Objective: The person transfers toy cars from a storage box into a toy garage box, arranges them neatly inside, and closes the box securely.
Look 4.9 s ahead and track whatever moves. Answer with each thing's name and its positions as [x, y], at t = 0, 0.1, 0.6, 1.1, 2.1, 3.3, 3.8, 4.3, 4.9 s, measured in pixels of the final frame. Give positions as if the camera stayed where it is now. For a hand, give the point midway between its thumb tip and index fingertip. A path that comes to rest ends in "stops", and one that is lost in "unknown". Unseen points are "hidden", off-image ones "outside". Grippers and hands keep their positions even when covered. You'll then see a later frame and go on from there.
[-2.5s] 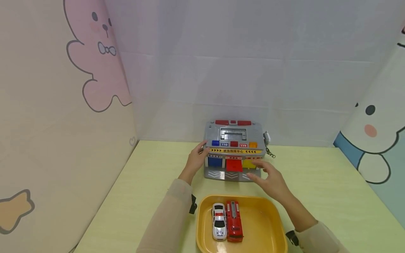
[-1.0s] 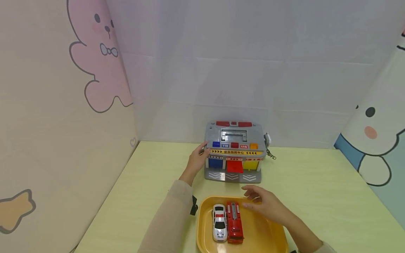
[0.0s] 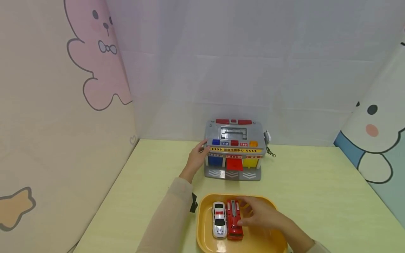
red toy fire truck: [234, 220] [234, 220] [235, 220] [234, 222] [234, 220] [238, 211] [242, 203] [244, 199] [248, 192]
right hand: [235, 211] [235, 212] [234, 215] [232, 217] [234, 216] [238, 207] [242, 197] [245, 192] [249, 186]

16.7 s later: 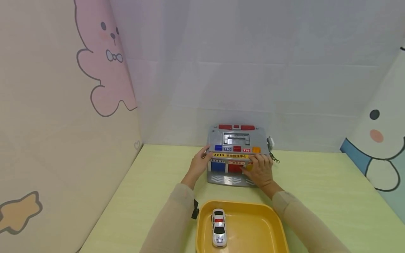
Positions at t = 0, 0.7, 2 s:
right hand: [244, 162] [244, 162] [252, 157]

